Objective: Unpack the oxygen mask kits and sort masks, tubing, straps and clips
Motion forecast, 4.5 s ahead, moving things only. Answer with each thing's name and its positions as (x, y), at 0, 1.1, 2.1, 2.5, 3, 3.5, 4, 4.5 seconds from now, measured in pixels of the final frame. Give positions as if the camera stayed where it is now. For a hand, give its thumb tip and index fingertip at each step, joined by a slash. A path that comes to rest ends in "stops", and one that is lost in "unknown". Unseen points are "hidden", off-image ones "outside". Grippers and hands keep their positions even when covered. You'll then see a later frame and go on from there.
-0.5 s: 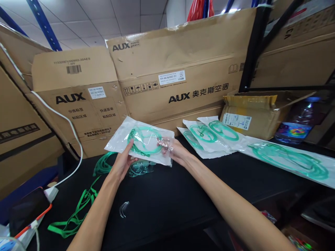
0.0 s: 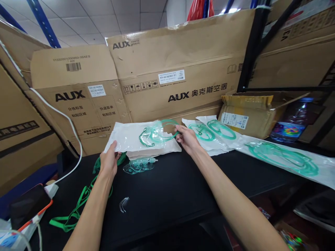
white and clear plastic pouch: (140, 137) (156, 144) stops
coiled green tubing: (164, 131) (196, 113) (188, 98) (191, 194) (189, 196) (190, 195) (190, 197) (187, 193)
clear oxygen mask: (150, 136) (177, 141) (169, 154) (165, 200) (166, 189) (171, 196) (158, 190) (149, 184)
green elastic strap: (144, 137) (178, 144) (177, 188) (159, 210) (162, 197) (186, 229) (156, 247) (155, 200)
left hand: (118, 142)/(117, 142) (159, 147)/(155, 140) (188, 167)/(185, 157) (161, 208)/(170, 203) (165, 201)/(173, 184) (190, 192)/(182, 202) (171, 196)/(164, 193) (161, 184)/(160, 181)
right hand: (176, 124)/(174, 127) (206, 110)/(203, 112) (211, 97)/(204, 96) (199, 174)/(199, 178) (184, 199)/(185, 200) (185, 198)/(188, 200) (187, 187)/(191, 201) (183, 199)/(178, 197)

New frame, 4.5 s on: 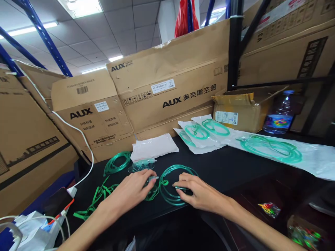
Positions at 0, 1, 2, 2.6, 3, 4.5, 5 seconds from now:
coiled green tubing: (178, 184) (187, 187) (116, 162) stops
clear oxygen mask: (151, 183) (148, 192) (148, 192) (149, 190) (153, 170) (166, 161) (162, 170)
green elastic strap: (153, 192) (153, 193) (153, 193) (152, 196) (154, 184) (148, 179) (153, 181)
left hand: (156, 178)/(157, 177) (177, 174)/(173, 172) (107, 153)/(104, 153) (137, 169)/(140, 167) (142, 175)/(143, 168) (145, 176)/(147, 184) (154, 179)/(155, 181)
right hand: (176, 190)/(172, 190) (207, 196)/(201, 201) (120, 159)/(119, 154) (146, 190)/(144, 182) (146, 176)/(142, 165) (157, 166)/(156, 159) (149, 175)/(147, 168)

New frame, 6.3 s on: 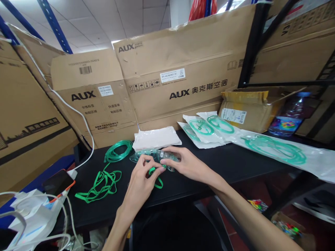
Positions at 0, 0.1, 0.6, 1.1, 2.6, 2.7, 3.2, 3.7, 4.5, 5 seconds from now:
clear oxygen mask: (169, 158) (172, 152) (168, 156) (179, 150) (189, 137) (188, 139) (165, 158) (166, 164) (166, 171) (171, 169)
green elastic strap: (156, 178) (159, 173) (167, 171) (168, 166) (119, 147) (100, 175) (102, 181) stops
metal nose clip: hidden hidden hidden hidden hidden hidden (159, 157) (159, 164) (160, 170) (165, 165)
left hand: (162, 166)/(162, 170) (162, 167)/(161, 171) (161, 164)/(162, 166) (164, 168)/(165, 171) (118, 150)/(116, 153) (104, 162)/(103, 167) (156, 155)/(160, 162) (158, 162)/(164, 164) (162, 168)/(164, 170) (166, 167)/(166, 168)
right hand: (160, 160)/(158, 152) (166, 150)/(164, 143) (163, 160)/(158, 151) (173, 149)/(171, 144) (185, 134)/(183, 127) (182, 138)/(179, 130) (162, 165)/(155, 149) (162, 165)/(160, 158) (163, 171)/(159, 163) (166, 164)/(163, 159)

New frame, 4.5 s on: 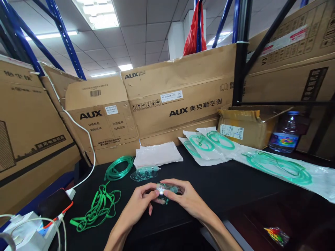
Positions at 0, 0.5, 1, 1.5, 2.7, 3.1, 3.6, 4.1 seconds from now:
clear oxygen mask: (166, 192) (172, 189) (169, 192) (169, 194) (169, 193) (169, 194) (170, 173) (150, 168)
metal nose clip: (161, 190) (166, 184) (165, 184) (163, 186) (158, 189) (132, 208) stops
left hand: (162, 188)/(164, 190) (167, 187)/(167, 188) (166, 186)/(168, 189) (166, 188)/(168, 183) (159, 192)/(160, 183) (139, 209)/(136, 209) (138, 193)/(140, 180) (143, 171)/(146, 168)
right hand: (163, 191)/(160, 183) (167, 184)/(163, 178) (166, 187)/(162, 181) (167, 186)/(162, 187) (167, 192)/(165, 189) (167, 194)/(166, 191) (167, 175)/(166, 168) (154, 169)/(152, 162)

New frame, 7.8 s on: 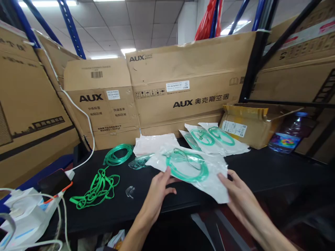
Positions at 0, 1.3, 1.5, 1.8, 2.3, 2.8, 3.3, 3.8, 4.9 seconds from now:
white and clear plastic pouch: (189, 169) (149, 133) (160, 144) stops
coiled green tubing: (187, 166) (202, 175) (200, 175) (196, 183) (189, 187) (183, 191) (183, 188) (185, 192) (184, 194)
clear oxygen mask with green strap: (183, 158) (204, 159) (199, 157) (191, 165) (178, 167) (170, 166) (171, 171) (169, 172) (168, 179)
left hand: (172, 168)/(179, 171) (145, 137)/(146, 144) (145, 143)/(144, 151) (156, 144)/(154, 139) (160, 147)/(158, 145) (173, 164)/(173, 157) (174, 177)/(175, 169) (174, 176)/(174, 165) (172, 177)/(170, 183)

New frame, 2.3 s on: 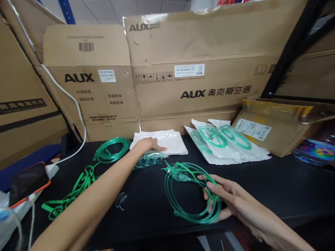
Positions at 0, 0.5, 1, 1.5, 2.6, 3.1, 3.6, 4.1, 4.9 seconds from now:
coiled green tubing: (192, 195) (184, 197) (185, 193) (190, 200) (190, 204) (188, 205) (184, 202) (189, 203) (204, 177)
clear oxygen mask with green strap: (182, 173) (173, 172) (173, 178) (172, 180) (169, 190) (169, 194) (152, 184) (150, 183) (146, 182)
left hand: (161, 144)/(158, 141) (177, 171)/(177, 160) (177, 187)/(179, 177) (177, 186)/(178, 171) (175, 187)/(171, 194) (170, 193)/(163, 197) (153, 172)/(153, 173) (188, 177)/(190, 174) (196, 156)/(196, 155)
right hand: (205, 183)/(197, 177) (194, 170)/(190, 170) (186, 168)/(181, 172) (180, 177)/(178, 181) (181, 187)/(177, 191) (181, 187)/(178, 195) (175, 184)/(173, 182) (209, 181)/(206, 188) (222, 166)/(207, 162)

